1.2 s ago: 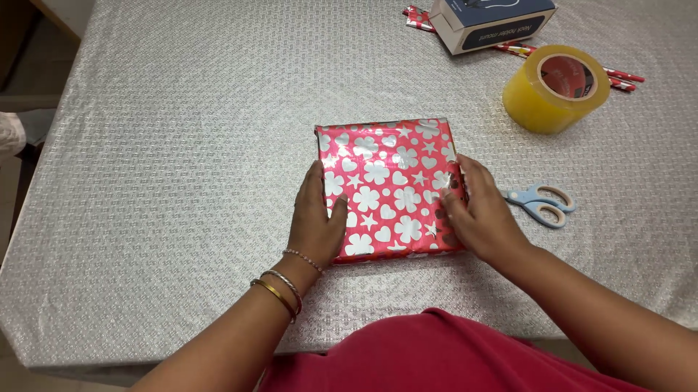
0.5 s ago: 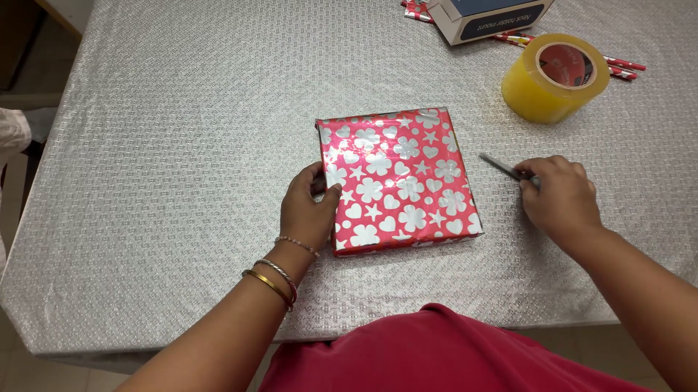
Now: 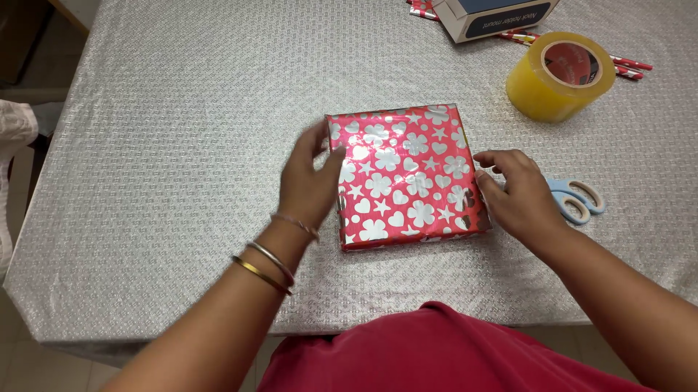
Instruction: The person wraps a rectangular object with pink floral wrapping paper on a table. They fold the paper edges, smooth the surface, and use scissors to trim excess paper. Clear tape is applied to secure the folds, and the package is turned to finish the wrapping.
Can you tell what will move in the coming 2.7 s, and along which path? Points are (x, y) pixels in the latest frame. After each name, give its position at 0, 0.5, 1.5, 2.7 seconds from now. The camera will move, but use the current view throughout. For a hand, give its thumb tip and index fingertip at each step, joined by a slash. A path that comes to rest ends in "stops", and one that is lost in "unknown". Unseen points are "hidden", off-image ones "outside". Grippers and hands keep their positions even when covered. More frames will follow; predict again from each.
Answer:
left hand: (344, 148)/(329, 121) (371, 119)/(354, 81) (382, 192)/(341, 145) (384, 195)/(341, 144)
right hand: (479, 176)/(481, 160) (470, 174)/(469, 155) (473, 157)/(490, 118) (487, 11)/(477, 44)

